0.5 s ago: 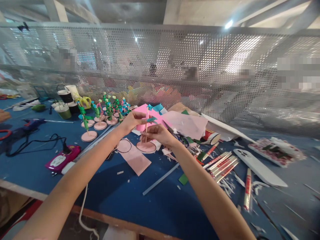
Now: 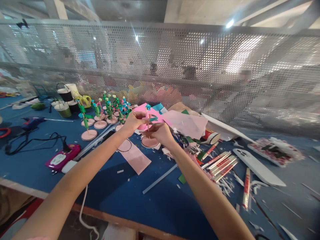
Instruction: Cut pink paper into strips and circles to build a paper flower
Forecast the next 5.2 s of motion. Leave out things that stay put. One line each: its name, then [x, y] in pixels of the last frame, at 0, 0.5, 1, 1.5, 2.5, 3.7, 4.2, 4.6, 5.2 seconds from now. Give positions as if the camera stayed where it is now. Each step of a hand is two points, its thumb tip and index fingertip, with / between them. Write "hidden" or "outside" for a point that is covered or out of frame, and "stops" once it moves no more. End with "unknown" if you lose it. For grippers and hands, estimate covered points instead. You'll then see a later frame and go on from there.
left hand: [152, 121]/[150, 117] [155, 123]/[151, 119] [154, 126]/[155, 119] [155, 123]/[153, 119] [155, 124]/[152, 120] [150, 127]/[153, 122] [152, 129]/[156, 122] [156, 121]/[154, 117] [153, 121]/[154, 114]
right hand: [140, 134]/[147, 134] [142, 140]/[145, 135] [147, 135]/[147, 135] [142, 135]/[149, 133] [142, 134]/[145, 134] [147, 136]/[152, 136] [147, 138]/[147, 140] [142, 130]/[149, 129] [144, 132]/[144, 132]

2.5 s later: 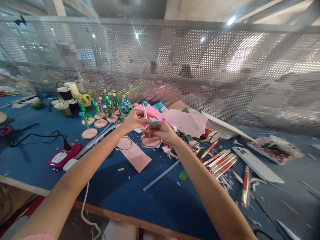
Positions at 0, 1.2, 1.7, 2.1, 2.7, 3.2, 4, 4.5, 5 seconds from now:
pink paper flower with blue top and round base: [148, 124] [149, 125] [149, 126] [148, 120] [148, 120] [148, 121] [150, 119] stops
left hand: [155, 122]/[153, 118] [151, 125]/[153, 120] [152, 127]/[156, 121] [156, 120]/[154, 116] [153, 119]/[154, 112] [155, 118]/[161, 111] [158, 122]/[154, 111] [159, 123]/[150, 113] [152, 115]/[148, 106]
right hand: [142, 132]/[146, 132] [148, 134]/[153, 134] [148, 136]/[148, 138] [142, 128]/[149, 128] [144, 130]/[145, 130] [145, 131]/[144, 133] [146, 125]/[145, 127] stops

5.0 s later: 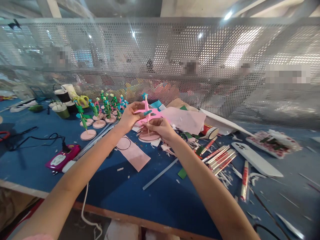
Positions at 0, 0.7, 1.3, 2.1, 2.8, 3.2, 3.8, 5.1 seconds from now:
left hand: [149, 114]/[145, 106] [153, 119]/[143, 112] [152, 117]/[154, 110] [147, 104]/[145, 114] [152, 117]/[147, 114] [151, 119]/[148, 107] [150, 116]/[142, 104] [150, 119]/[151, 111]
right hand: [143, 124]/[143, 127] [141, 125]/[141, 129] [139, 128]/[141, 128] [138, 132]/[139, 127] [139, 137]/[142, 133] [141, 133]/[147, 130] [140, 131]/[146, 130] [142, 133]/[146, 134]

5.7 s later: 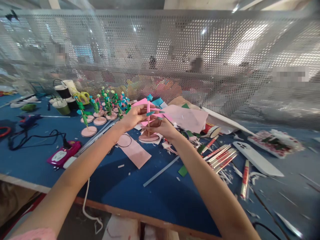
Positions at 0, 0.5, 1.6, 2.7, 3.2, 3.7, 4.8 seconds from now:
pink paper flower with blue top and round base: [149, 117] [146, 117] [141, 124] [140, 123] [139, 124] [141, 125] [147, 116]
left hand: [152, 117]/[156, 109] [150, 112]/[152, 106] [150, 105]/[140, 119] [147, 102]/[140, 119] [150, 106]/[139, 120] [154, 109]/[142, 120] [154, 112]/[150, 111]
right hand: [142, 130]/[143, 128] [142, 127]/[145, 130] [133, 136]/[136, 138] [139, 133]/[140, 136] [137, 135]/[138, 137] [132, 135]/[136, 130] [139, 127]/[146, 127]

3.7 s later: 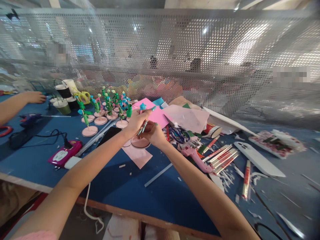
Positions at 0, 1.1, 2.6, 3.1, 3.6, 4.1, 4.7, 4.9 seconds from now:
pink paper flower with blue top and round base: [142, 125] [148, 116] [149, 113] [148, 112] [145, 113] [151, 108] [147, 110] [148, 109]
left hand: [155, 109]/[143, 120] [156, 112]/[152, 111] [155, 119]/[151, 111] [156, 118]/[152, 114] [152, 119]/[153, 107] [150, 114]/[149, 111] [150, 117]/[152, 111] [149, 113]/[150, 107]
right hand: [134, 135]/[138, 131] [140, 127]/[147, 127] [145, 125]/[150, 119] [144, 126]/[152, 116] [144, 126]/[147, 112] [148, 122]/[150, 109] stops

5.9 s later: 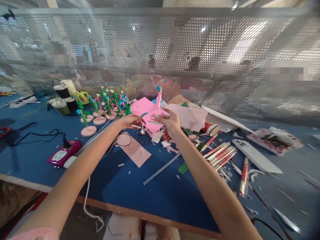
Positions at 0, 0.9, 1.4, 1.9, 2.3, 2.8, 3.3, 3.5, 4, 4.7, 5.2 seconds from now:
pink paper flower with blue top and round base: [157, 109] [150, 109] [148, 108] [150, 110] [149, 110] [144, 108] [143, 107] [143, 108] [150, 110] [149, 108] [147, 105]
left hand: [145, 118]/[143, 120] [152, 117]/[151, 107] [149, 110]/[145, 104] [153, 115]/[151, 108] [152, 119]/[150, 113] [146, 115]/[142, 109] [146, 115]/[141, 107] [147, 115]/[141, 107] [151, 119]/[145, 109] [151, 119]/[146, 108] [151, 115]/[144, 105]
right hand: [153, 116]/[160, 108] [147, 120]/[155, 108] [145, 119]/[155, 107] [147, 121]/[155, 110] [145, 121]/[153, 111] [141, 124]/[148, 112] [139, 126]/[143, 118] [142, 122]/[146, 113] [149, 114]/[150, 107] [151, 111]/[150, 105] [148, 117]/[151, 106]

